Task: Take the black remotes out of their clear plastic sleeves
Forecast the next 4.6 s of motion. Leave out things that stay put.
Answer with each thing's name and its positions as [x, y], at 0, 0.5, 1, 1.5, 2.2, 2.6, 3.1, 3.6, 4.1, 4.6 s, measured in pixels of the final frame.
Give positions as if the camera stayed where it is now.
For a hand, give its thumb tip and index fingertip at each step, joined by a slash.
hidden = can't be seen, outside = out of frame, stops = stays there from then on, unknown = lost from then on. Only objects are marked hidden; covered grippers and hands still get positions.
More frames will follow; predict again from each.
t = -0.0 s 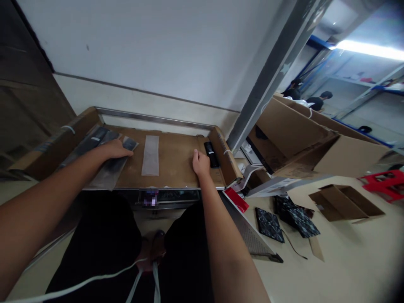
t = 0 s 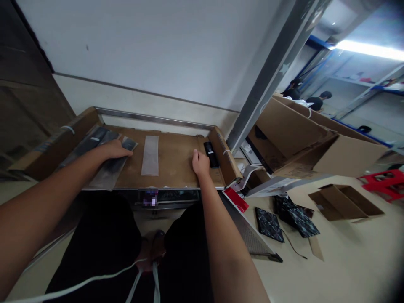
black remote: [124, 151] [139, 145] [181, 184] [182, 192] [179, 192] [176, 194] [204, 167] [199, 148] stops
clear plastic sleeve: [116, 165] [137, 159] [181, 196] [182, 194] [178, 183] [173, 181] [141, 148] [139, 166] stops
left hand: [132, 154]/[120, 152] [150, 140]/[143, 133] [182, 150]/[183, 160] [183, 153]/[180, 166] [194, 152]/[182, 159] [194, 146]/[176, 155] [115, 121]/[115, 131] [116, 143]/[116, 151] stops
right hand: [195, 151]/[192, 157] [191, 151]/[185, 157] [168, 212]/[171, 208] [167, 220]/[172, 212] [167, 212]/[173, 212] [163, 217]/[170, 213] [194, 178]/[199, 178] [198, 158]/[205, 151] [198, 156]/[197, 154] [201, 156]/[200, 153]

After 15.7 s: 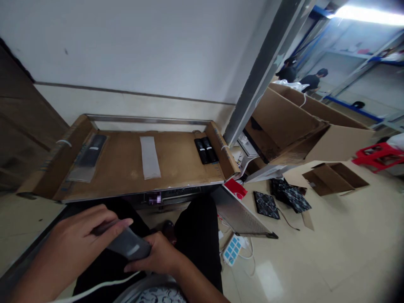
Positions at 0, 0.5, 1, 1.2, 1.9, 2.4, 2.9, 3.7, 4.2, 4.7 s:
black remote: [126, 242] [126, 244] [196, 200] [202, 188] [191, 145] [192, 151] stops
clear plastic sleeve: [124, 241] [128, 219] [132, 203] [133, 198] [135, 196] [136, 196] [125, 185] [128, 198] [170, 146] [161, 156]
right hand: [124, 278]/[139, 263] [124, 280]/[136, 259] [185, 218]/[190, 211] [195, 202]/[199, 191] [192, 153]/[191, 147] [183, 157]/[183, 152] [129, 204]/[131, 203] [127, 222]/[135, 224] [176, 169]/[177, 174] [178, 166]/[184, 163]

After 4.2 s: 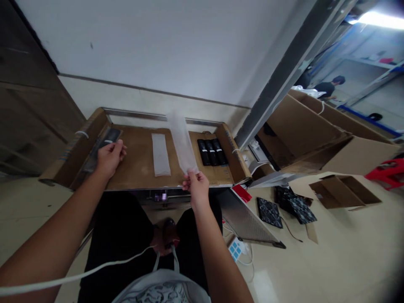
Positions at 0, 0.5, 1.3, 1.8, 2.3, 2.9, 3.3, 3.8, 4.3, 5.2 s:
clear plastic sleeve: [182, 145] [172, 155] stops
black remote: [110, 138] [110, 138] [110, 138] [110, 138] [110, 138] [120, 146] [130, 148] [137, 168] [149, 201] [146, 219]
clear plastic sleeve: [104, 146] [104, 146] [104, 146] [104, 146] [104, 146] [119, 155] [127, 153] [139, 186] [152, 214] [143, 214]
left hand: [122, 141]/[125, 148] [123, 142]/[126, 149] [123, 142]/[126, 149] [123, 143]/[126, 149] [124, 144]/[127, 150] [128, 153]/[114, 145] [132, 153]/[117, 151] [141, 180]/[135, 175] [149, 202]/[144, 197] [124, 179]/[126, 174]
right hand: [188, 169]/[189, 173] [189, 166]/[194, 164] [179, 166]/[178, 165] [182, 162]/[183, 156] [183, 156]/[184, 154] [190, 155]/[188, 155] [190, 156]/[188, 156] [157, 194]/[160, 184] [142, 225]/[139, 216] [134, 245]/[139, 232]

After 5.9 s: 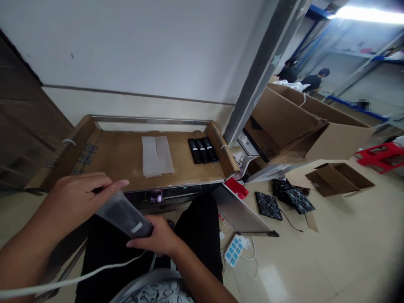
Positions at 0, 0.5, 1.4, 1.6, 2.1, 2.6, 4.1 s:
black remote: [131, 221] [157, 225] [184, 145] [185, 145] [185, 146] [186, 152] [186, 152]
clear plastic sleeve: [122, 214] [108, 182] [133, 183] [133, 183] [132, 183] [131, 191] [165, 155]
left hand: [127, 183]/[112, 196] [88, 137]/[83, 143] [125, 156]/[118, 162] [124, 156]/[117, 163] [124, 156]/[117, 163] [128, 158]/[121, 165] [128, 150]/[129, 156]
right hand: [127, 249]/[136, 234] [158, 244]/[161, 239] [183, 154]/[183, 146] [184, 152]/[186, 147] [187, 154]/[186, 152] [165, 201]/[159, 208] [172, 170]/[170, 172]

